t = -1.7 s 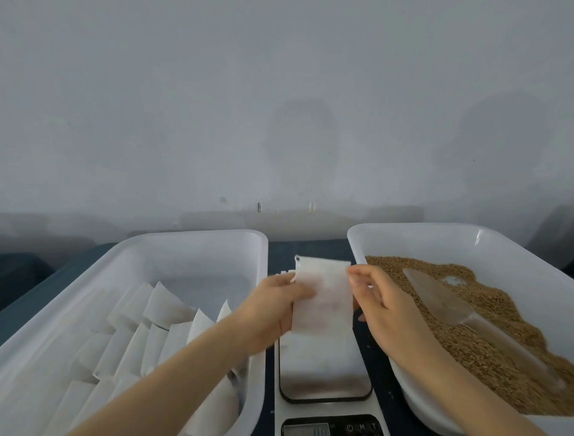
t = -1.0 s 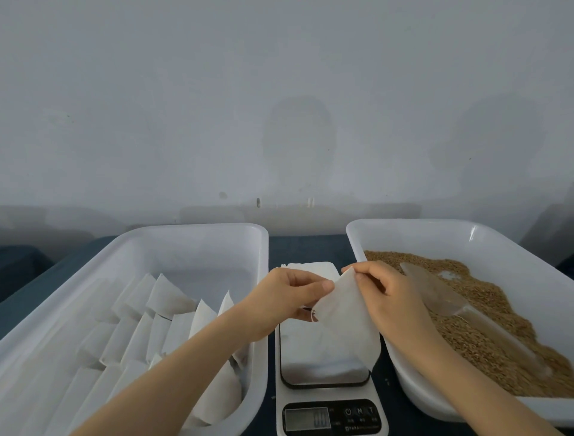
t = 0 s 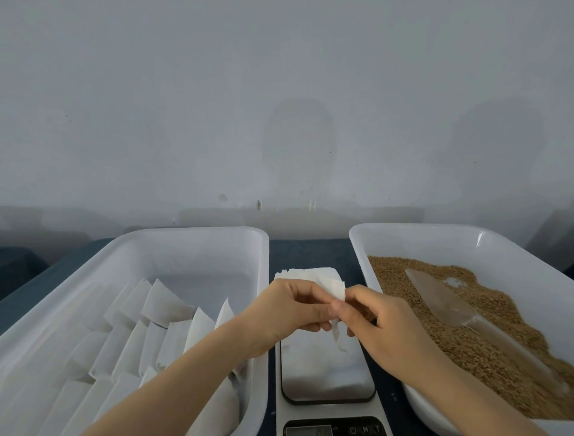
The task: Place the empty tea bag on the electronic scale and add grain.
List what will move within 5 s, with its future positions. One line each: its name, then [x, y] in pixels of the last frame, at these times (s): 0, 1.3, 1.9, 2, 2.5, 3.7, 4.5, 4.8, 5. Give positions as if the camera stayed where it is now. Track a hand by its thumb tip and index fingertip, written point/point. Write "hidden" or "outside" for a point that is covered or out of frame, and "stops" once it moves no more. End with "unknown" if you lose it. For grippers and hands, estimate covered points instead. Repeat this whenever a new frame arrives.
white drawstring tea bag: [335, 301] [335, 295] [329, 287] [331, 288] [334, 283] [328, 324] [334, 330] stops
clear plastic scoop: [455, 307] [455, 307] [455, 307] [455, 307] [455, 307] [455, 307] [442, 301] [438, 288] [434, 293]
left hand: [340, 308]/[342, 311] [337, 298]/[338, 301] [310, 276]/[314, 274] [308, 274]/[316, 278] [298, 263]/[306, 269] [348, 323]/[341, 280] [352, 338]/[350, 282] [352, 338]/[342, 284] [352, 343]/[343, 293]
right hand: [338, 306]/[338, 318] [348, 302]/[343, 305] [359, 299]/[342, 295] [354, 297]/[344, 292] [355, 288]/[352, 298] [327, 323]/[333, 332] [452, 310]/[475, 326] [441, 303]/[463, 312] [445, 298]/[456, 287]

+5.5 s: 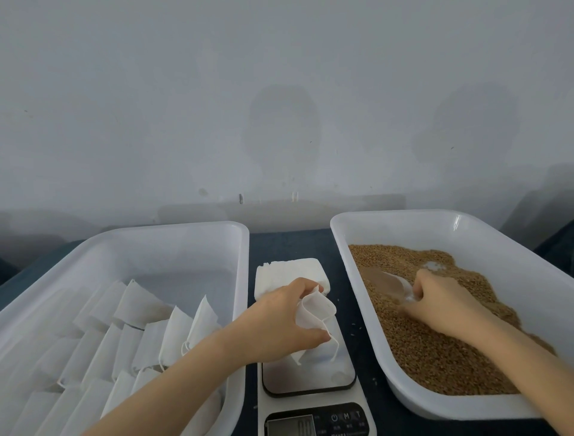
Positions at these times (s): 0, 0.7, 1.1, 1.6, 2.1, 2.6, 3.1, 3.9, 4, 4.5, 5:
clear plastic scoop: [393, 286] [396, 281] [393, 275] [397, 269] [371, 292] [359, 288] [352, 282] [362, 268] [373, 262] [398, 288] [393, 289]
left hand: [330, 331]/[322, 284] [329, 331]/[323, 285] [329, 329]/[322, 283] [331, 324]/[321, 279] [333, 327]/[327, 290] [336, 330]/[328, 294] [335, 327]/[327, 293] [326, 319]/[317, 295] [326, 321]/[319, 297] stops
right hand: [395, 305]/[414, 298] [406, 299]/[419, 290] [405, 286]/[418, 297] [436, 268]/[424, 257] [409, 281]/[393, 270] [383, 268]/[363, 253] [422, 280]/[399, 266] [414, 264]/[404, 248] [417, 258]/[413, 244] [426, 294]/[421, 269] [403, 293]/[417, 293]

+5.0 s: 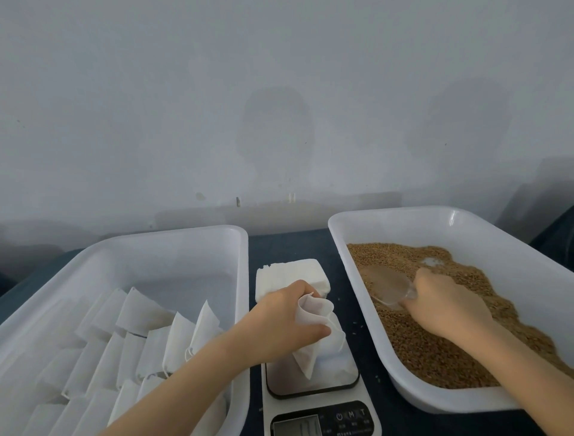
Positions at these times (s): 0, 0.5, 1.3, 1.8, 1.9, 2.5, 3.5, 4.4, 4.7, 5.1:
white drawstring tea bag: [311, 331] [311, 331] [310, 339] [308, 345] [309, 342] [309, 338] [309, 337] [309, 337] [307, 340] [312, 329]
clear plastic scoop: [393, 287] [406, 279] [375, 283] [359, 290] [356, 288] [353, 282] [369, 278] [380, 281] [410, 298] [410, 298]
left hand: [330, 321]/[323, 296] [330, 321]/[321, 297] [333, 321]/[321, 293] [335, 321]/[322, 294] [335, 321]/[322, 294] [338, 321]/[322, 292] [336, 317]/[320, 294] [336, 313]/[320, 293] [335, 307]/[321, 294] [305, 298]/[311, 281]
right hand: [402, 290]/[416, 289] [416, 287]/[431, 296] [402, 274]/[396, 264] [389, 268]/[376, 251] [383, 261]/[372, 245] [374, 245]/[367, 245] [401, 272]/[390, 257] [376, 291]/[364, 270] [316, 326]/[322, 332] [328, 305]/[317, 297]

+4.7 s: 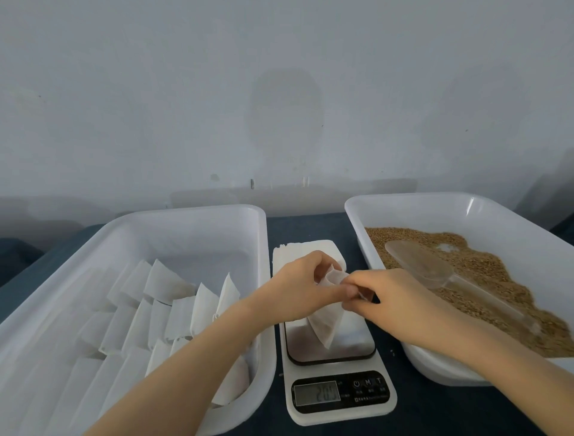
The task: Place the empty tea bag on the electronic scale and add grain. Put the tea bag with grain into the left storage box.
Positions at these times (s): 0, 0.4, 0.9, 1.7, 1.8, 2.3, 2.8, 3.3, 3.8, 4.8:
white drawstring tea bag: [328, 312] [332, 303] [332, 284] [327, 297] [328, 297] [328, 298] [328, 297] [328, 297] [331, 293] [183, 257]
left hand: [356, 282]/[341, 270] [326, 274]/[331, 259] [309, 259]/[312, 262] [314, 278]/[316, 277] [314, 280]/[315, 279] [314, 282]/[315, 278] [314, 282]/[315, 278] [315, 281]/[315, 277] [331, 288]/[327, 276] [177, 253]/[177, 263]
right hand: [338, 300]/[344, 305] [348, 281]/[338, 273] [350, 255]/[345, 254] [343, 277]/[343, 278] [343, 279]/[343, 280] [343, 278]/[341, 275] [344, 277]/[341, 275] [343, 276]/[341, 273] [340, 271]/[336, 273] [354, 260]/[344, 247]

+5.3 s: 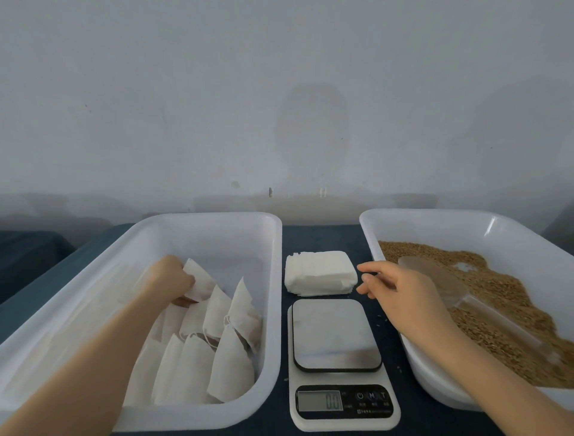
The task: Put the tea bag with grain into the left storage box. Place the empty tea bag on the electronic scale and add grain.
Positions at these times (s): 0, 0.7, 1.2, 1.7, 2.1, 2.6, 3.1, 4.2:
white drawstring tea bag: hidden hidden [332, 264] [325, 242] [316, 212] [350, 290] [352, 319] [343, 290]
left hand: [184, 281]/[182, 279] [331, 267]/[324, 256] [306, 272]/[311, 270] [304, 255]/[307, 243] [303, 218]/[297, 209] [337, 267]/[339, 260] [343, 292]/[344, 298] [345, 288]/[342, 295]
right hand: [365, 274]/[355, 263] [359, 274]/[348, 274] [356, 275]/[345, 276] [355, 276]/[345, 277] [359, 267]/[350, 261] [361, 259]/[356, 271] [353, 281]/[361, 299] [350, 280]/[342, 280]

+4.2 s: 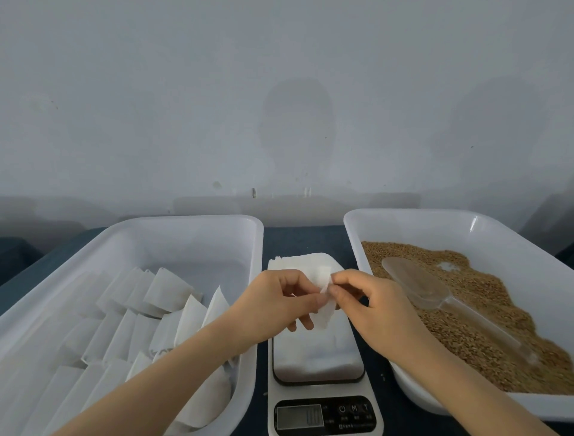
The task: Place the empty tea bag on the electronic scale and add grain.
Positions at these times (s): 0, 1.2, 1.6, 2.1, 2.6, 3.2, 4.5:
clear plastic scoop: [428, 289] [428, 289] [428, 289] [428, 289] [420, 285] [435, 277] [409, 278]
white drawstring tea bag: [324, 298] [324, 268] [317, 284] [313, 291] [313, 301] [319, 310] [319, 317]
left hand: [325, 296]/[322, 304] [290, 250]/[297, 260] [340, 313]/[322, 232] [333, 304]/[322, 262] [338, 317]/[323, 271] [340, 331]/[323, 280] [338, 334]/[324, 283]
right hand: [331, 287]/[323, 287] [339, 267]/[335, 265] [328, 288]/[328, 293] [372, 249]/[358, 251] [442, 292]/[458, 307] [464, 296]/[461, 273] [417, 295]/[431, 302]

